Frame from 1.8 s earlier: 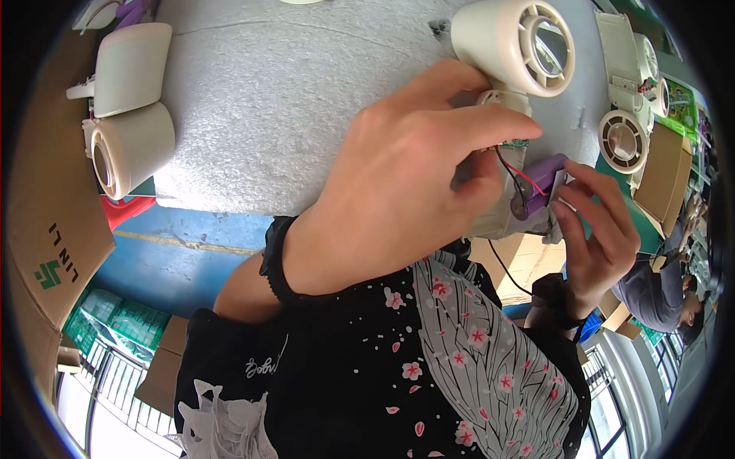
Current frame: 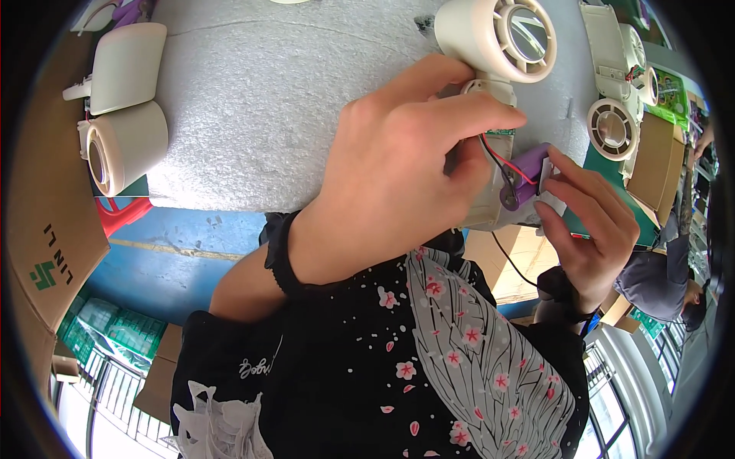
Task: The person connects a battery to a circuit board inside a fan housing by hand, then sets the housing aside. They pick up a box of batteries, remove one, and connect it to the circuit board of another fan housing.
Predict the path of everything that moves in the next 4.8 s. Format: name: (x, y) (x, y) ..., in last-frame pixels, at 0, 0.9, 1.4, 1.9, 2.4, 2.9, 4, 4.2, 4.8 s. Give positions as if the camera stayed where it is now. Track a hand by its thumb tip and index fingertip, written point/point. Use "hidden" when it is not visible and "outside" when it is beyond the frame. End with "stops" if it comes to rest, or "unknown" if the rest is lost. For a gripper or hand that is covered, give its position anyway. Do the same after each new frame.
white handheld fan housing: hidden (468, 109) (450, 101) (431, 87) (431, 91) (442, 95) (476, 91) (478, 91) (485, 90)
purple battery pack: (526, 176) (539, 176) (539, 176) (539, 176) (539, 176) (539, 176) (526, 210) (524, 209) (544, 229)
white adhesive backing paper: (547, 179) (650, 164) hidden hidden hidden hidden hidden hidden hidden
right hand: (547, 194)/(556, 184) (650, 185)/(654, 178) unknown

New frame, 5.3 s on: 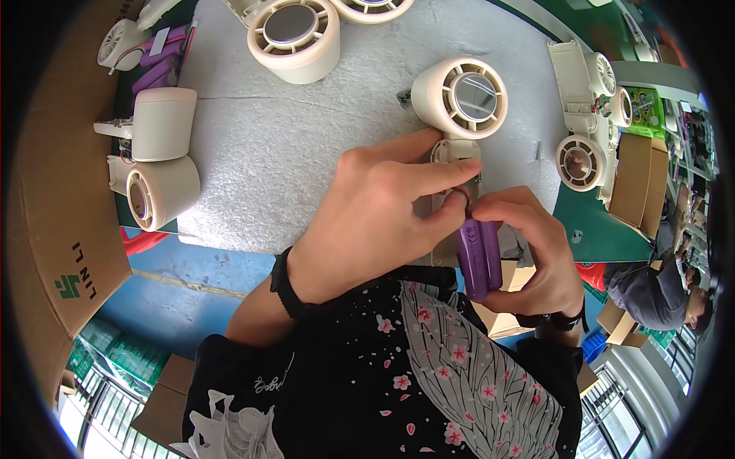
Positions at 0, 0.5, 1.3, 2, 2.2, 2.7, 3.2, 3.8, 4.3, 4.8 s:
white handheld fan housing: (458, 149) (442, 146) (323, 95) (317, 67) (331, 66) (359, 72) outside (455, 60) (374, 51) hidden
purple battery pack: (479, 256) (457, 244) (451, 222) (442, 215) (441, 209) (432, 197) (451, 211) (451, 236) (448, 229) hidden
left hand: (440, 194)/(474, 164) (441, 193)/(474, 167) (450, 210)/(479, 166) (448, 240)/(479, 170) (448, 240)/(479, 170) (445, 237)/(476, 172) (446, 232)/(481, 172) (452, 234)/(481, 176) (450, 225)/(477, 159) (451, 205)/(465, 158)
right hand: (482, 294)/(471, 219) (458, 271)/(465, 212) (456, 264)/(482, 253) (458, 270)/(486, 260) (453, 268)/(484, 256) (450, 279)/(473, 233) (451, 265)/(457, 204) (461, 229)/(463, 207) (461, 243)/(467, 181) (565, 57)/outside

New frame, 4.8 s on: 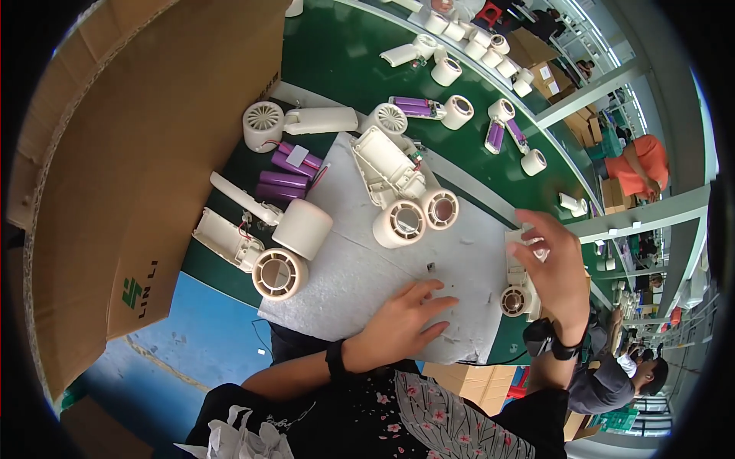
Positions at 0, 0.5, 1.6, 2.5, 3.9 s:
white handheld fan housing: (411, 50) (411, 50) (441, 63) (525, 207) (487, 301)
white handheld fan housing: (443, 67) (460, 73) (444, 99) (508, 163) (467, 208)
left hand: (441, 326)/(454, 300) (450, 335)/(459, 318) (451, 339)/(456, 323) (445, 337)/(453, 323) (435, 340)/(450, 308)
right hand: (513, 250)/(519, 213) (462, 81)/(466, 56) (436, 85)/(436, 65) (560, 200)/(546, 182) (499, 311)/(500, 253)

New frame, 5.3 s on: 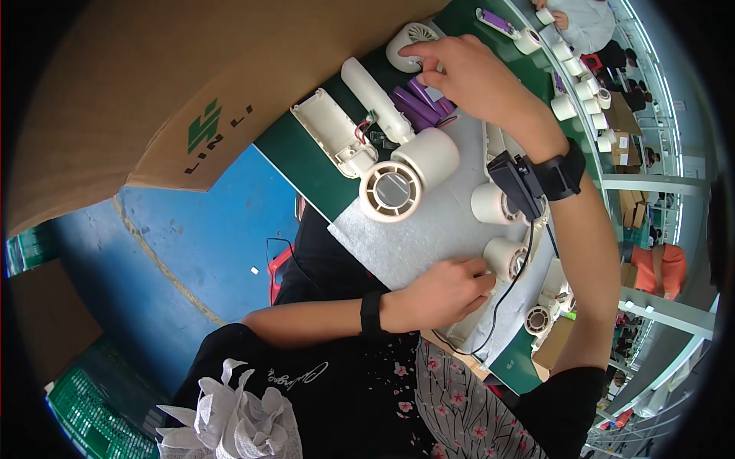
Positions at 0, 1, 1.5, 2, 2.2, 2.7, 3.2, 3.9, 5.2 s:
purple battery pack: (432, 95) (513, 326) (500, 329) (475, 328) (471, 328) (472, 328) (484, 326) (485, 325) (492, 334)
small green circuit board: hidden (471, 291) (464, 300) (466, 306) (476, 289) (480, 293) (472, 300) (480, 297) (483, 299)
left hand: (478, 301)/(480, 288) (467, 301)/(484, 286) (456, 312)/(475, 294) (452, 313)/(478, 302) (456, 302)/(482, 302) (462, 311)/(485, 309) (459, 307)/(482, 304) (480, 314)/(484, 302) (465, 309)/(492, 292)
right hand: (429, 72)/(410, 56) (538, 299)/(534, 287) (487, 308)/(501, 298) (466, 312)/(477, 304) (467, 314)/(474, 303) (466, 315)/(475, 303) (472, 323)/(486, 307) (474, 310)/(491, 293) (477, 316)/(484, 308)

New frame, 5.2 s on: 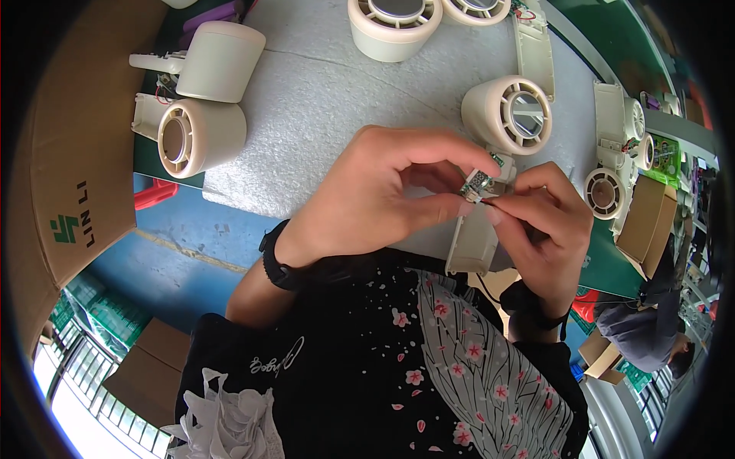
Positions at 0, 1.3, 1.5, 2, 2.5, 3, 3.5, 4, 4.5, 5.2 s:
purple battery pack: (534, 233) (510, 231) (511, 229) (513, 224) (515, 221) (515, 216) (517, 218) (517, 232) stops
small green circuit board: (479, 186) (491, 184) (495, 184) (496, 182) (494, 185) (493, 186) (494, 187) (489, 187) (483, 187) (483, 184)
left hand: (455, 211)/(489, 171) (452, 195)/(491, 165) (453, 196)/(489, 169) (451, 195)/(488, 172) (453, 198)/(485, 177) stops
right hand: (493, 212)/(495, 198) (483, 198)/(509, 173) (484, 197)/(509, 177) (483, 197)/(509, 172) (485, 201)/(501, 163) (487, 203)/(497, 163) (486, 200)/(498, 163) (492, 199)/(504, 173) (493, 199)/(501, 181) (496, 193)/(505, 175)

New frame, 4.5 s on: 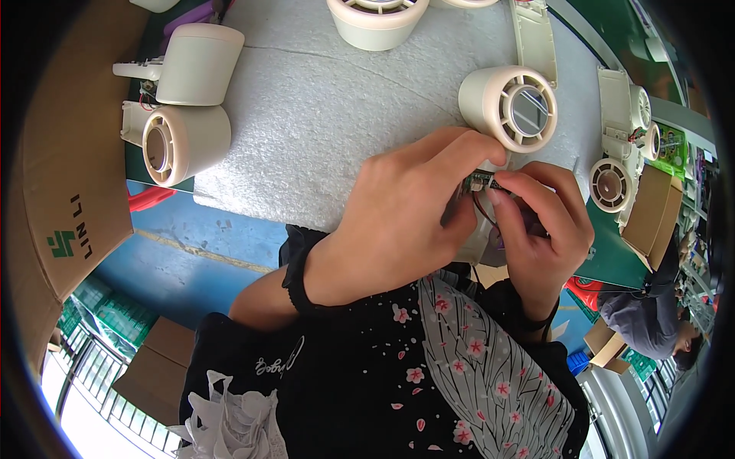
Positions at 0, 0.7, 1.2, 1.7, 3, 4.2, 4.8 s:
white handheld fan housing: (497, 149) (495, 150) (493, 152) (492, 156) (478, 160) (474, 159) (477, 144)
purple battery pack: (523, 223) (521, 223) (511, 225) (516, 219) (502, 217) (503, 217) (516, 255)
small green circuit board: (483, 180) (483, 178) (498, 185) (499, 183) (485, 184) (483, 184) (488, 168)
left hand: (457, 196)/(495, 156) (455, 193)/(495, 155) (450, 190)/(501, 180) (451, 190)/(500, 179) (442, 191)/(483, 176) (444, 195)/(484, 177) (445, 185)/(484, 158)
right hand: (494, 192)/(502, 174) (497, 186)/(506, 168) (492, 187)/(512, 170) (528, 227)/(540, 214) (516, 238)/(524, 230) (497, 243)/(509, 198) (514, 288)/(501, 205)

